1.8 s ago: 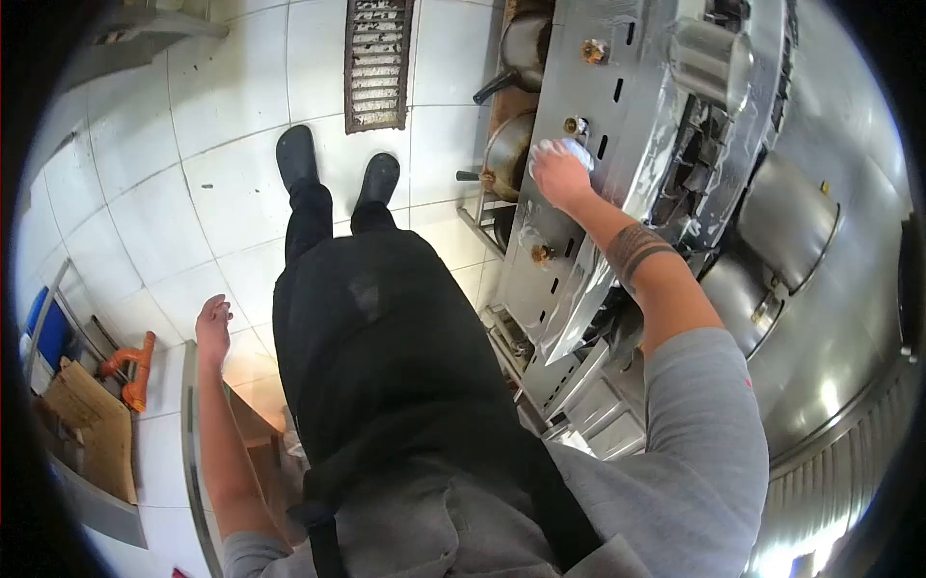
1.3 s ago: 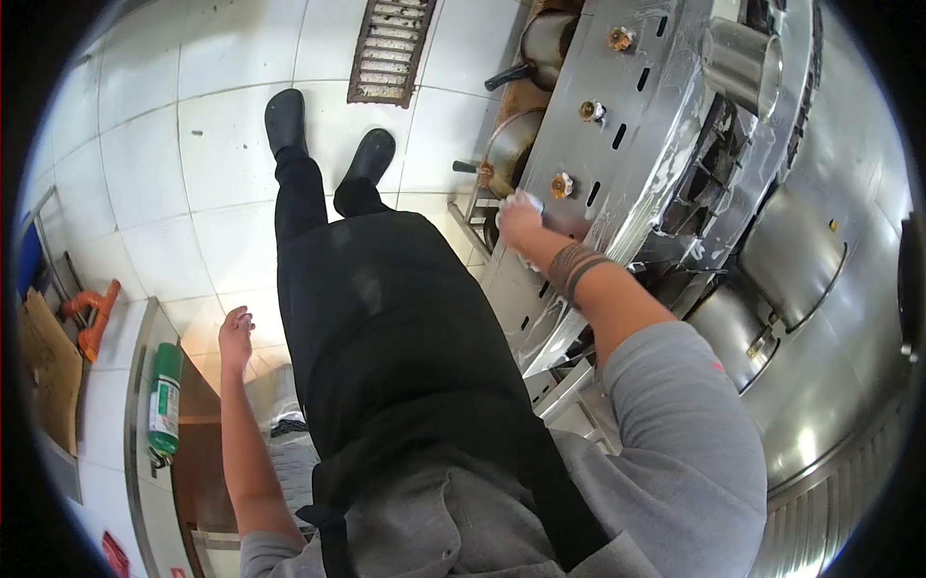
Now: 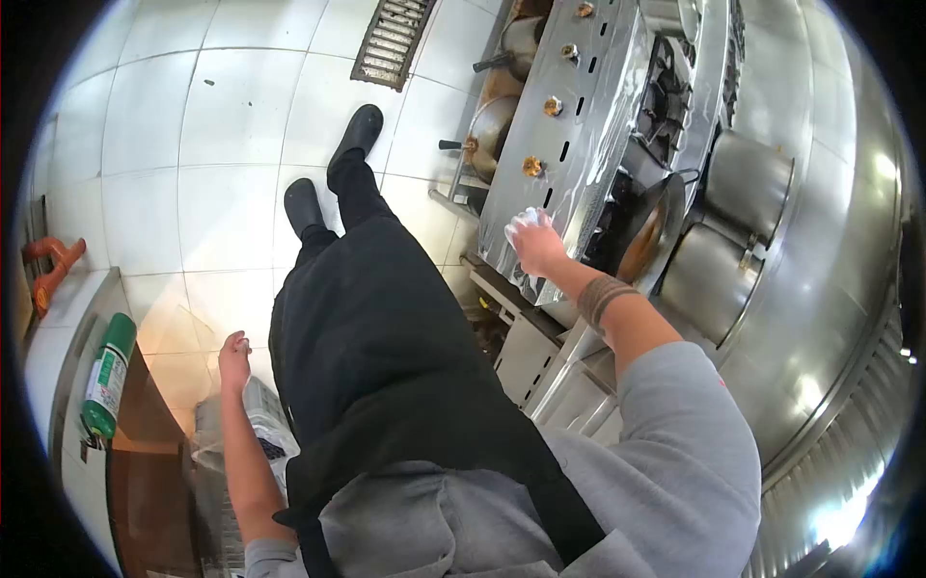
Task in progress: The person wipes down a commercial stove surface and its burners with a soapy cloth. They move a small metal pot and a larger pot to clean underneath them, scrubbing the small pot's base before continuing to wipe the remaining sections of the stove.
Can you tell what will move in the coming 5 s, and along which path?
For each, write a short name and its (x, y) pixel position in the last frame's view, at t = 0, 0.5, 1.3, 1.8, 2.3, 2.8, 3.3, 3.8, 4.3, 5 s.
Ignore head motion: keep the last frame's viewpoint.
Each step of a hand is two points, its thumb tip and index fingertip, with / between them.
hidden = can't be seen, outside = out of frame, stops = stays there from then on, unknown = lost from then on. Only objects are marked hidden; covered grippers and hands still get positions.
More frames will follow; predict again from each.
soapy blue scrubbing cloth: (524, 223) (541, 126) (559, 93) (529, 91) (496, 92) (517, 176) (513, 156) (517, 164) (514, 154) (521, 164)
left hand: (245, 341)/(245, 332) (241, 341)/(240, 332) (244, 272)/(244, 266) (271, 14)/(274, 13) (651, 29)/(660, 41) (643, 79)/(646, 82) (645, 86)/(651, 89) stops
right hand: (522, 250)/(514, 231) (537, 143)/(540, 144) (544, 103)/(542, 97) (551, 95)/(549, 92) (510, 102)/(501, 94) (532, 182)/(520, 181) (521, 158)/(521, 170) (523, 166)/(525, 183) (524, 153)/(522, 167) (534, 166)/(537, 174)

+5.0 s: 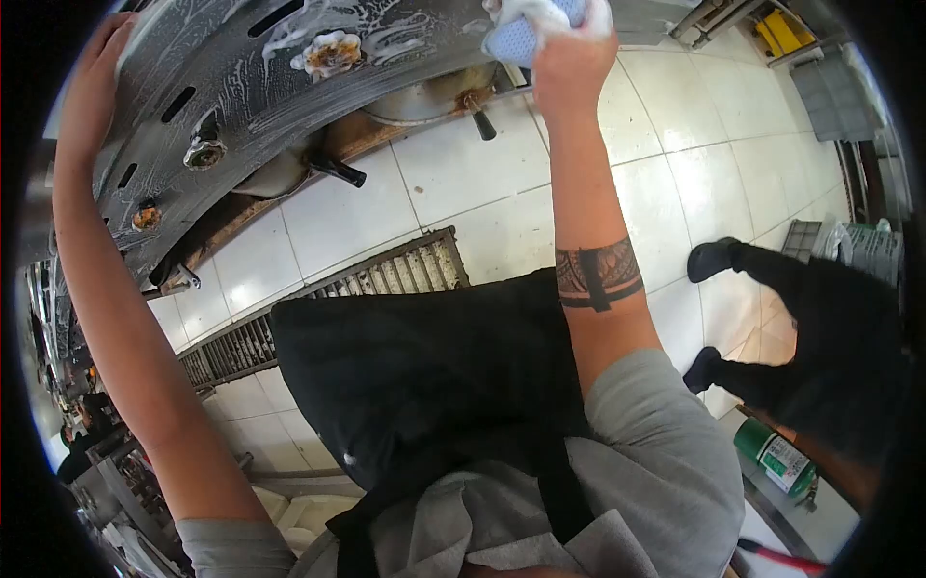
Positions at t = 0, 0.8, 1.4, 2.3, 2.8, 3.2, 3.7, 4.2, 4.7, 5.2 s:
soapy blue scrubbing cloth: (532, 26) (531, 29) (519, 53) (359, 58) (359, 73) (438, 38) (542, 12) (365, 65) outside outside
right hand: outside outside (515, 32)/(526, 15) (324, 72)/(311, 56) (335, 80)/(309, 66) unknown

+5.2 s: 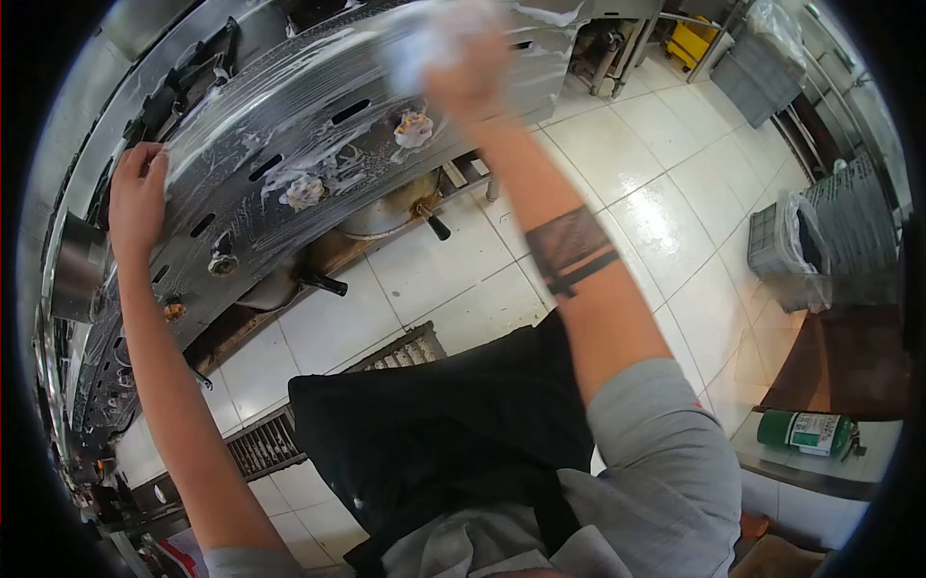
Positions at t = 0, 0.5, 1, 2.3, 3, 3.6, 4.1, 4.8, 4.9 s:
soapy blue scrubbing cloth: (427, 51) (446, 122) (409, 184) (434, 156) (419, 152) (280, 201) (334, 195) (311, 206) (307, 208)
right hand: (417, 55)/(417, 30) (438, 123)/(452, 102) (405, 174)/(417, 157) (435, 146)/(447, 138) (407, 149)/(423, 126) (277, 202)/(263, 200) (332, 204)/(310, 206) unknown

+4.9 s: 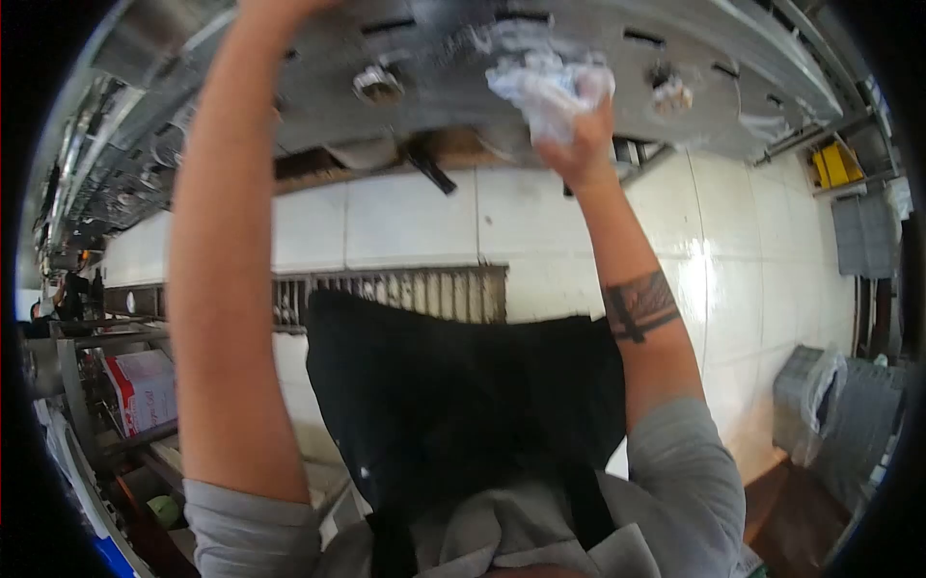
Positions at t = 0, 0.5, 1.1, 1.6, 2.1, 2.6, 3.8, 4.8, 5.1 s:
soapy blue scrubbing cloth: (543, 91) (523, 46) (534, 85) (428, 100) (387, 120) (380, 97) (376, 116) (252, 121) (291, 124)
left hand: outside outside outside (273, 103)/(280, 98) (435, 243)/(433, 238) (451, 264)/(450, 251) (458, 275)/(458, 257) (256, 116)/(231, 118) (293, 121)/(266, 129)
right hand: (525, 102)/(507, 78) (508, 54)/(504, 32) (492, 88)/(476, 77) (411, 108)/(393, 96) (373, 117)/(365, 110) (376, 91)/(366, 76) (380, 116)/(367, 89) outside outside

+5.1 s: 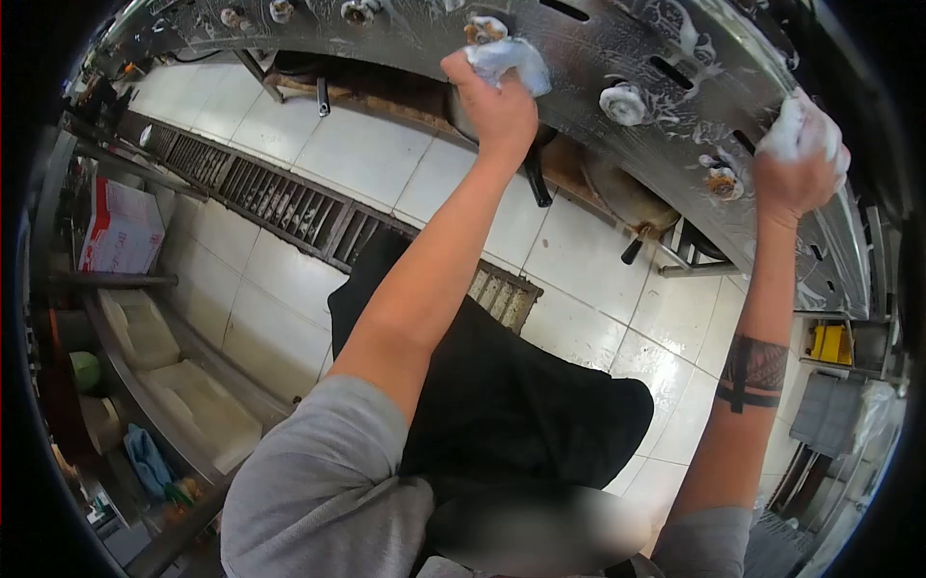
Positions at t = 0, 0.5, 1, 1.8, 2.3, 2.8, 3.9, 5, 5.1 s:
soapy blue scrubbing cloth: (509, 65) (493, 50) (485, 37) (363, 10) hidden hidden hidden (313, 12) (297, 13)
left hand: (513, 63)/(482, 50) (470, 44)/(456, 32) (464, 40)/(455, 36) (339, 13)/(348, 10) unknown

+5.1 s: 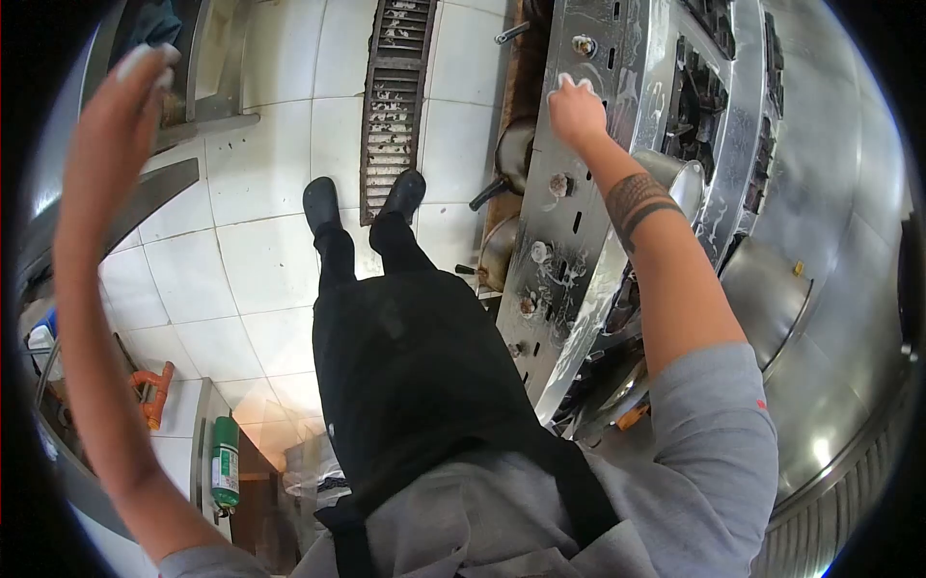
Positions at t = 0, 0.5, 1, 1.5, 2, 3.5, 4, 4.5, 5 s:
soapy blue scrubbing cloth: (573, 85) (572, 77) (560, 87) (575, 70) (580, 29) (576, 13) (577, 31) (594, 30) outside
left hand: (152, 101)/(164, 62) (129, 96)/(137, 61) (150, 74)/(151, 58) (152, 62)/(153, 46) (154, 60)/(153, 50) (110, 116)/(118, 83) (107, 127)/(121, 88) (113, 120)/(127, 82) (109, 115)/(124, 70)
right hand: (560, 109)/(561, 107) (552, 93)/(558, 93) (549, 110)/(552, 111) (561, 97)/(563, 90) (568, 38)/(576, 38) (567, 29)/(571, 31) (567, 41)/(570, 43) (600, 48)/(598, 46) outside

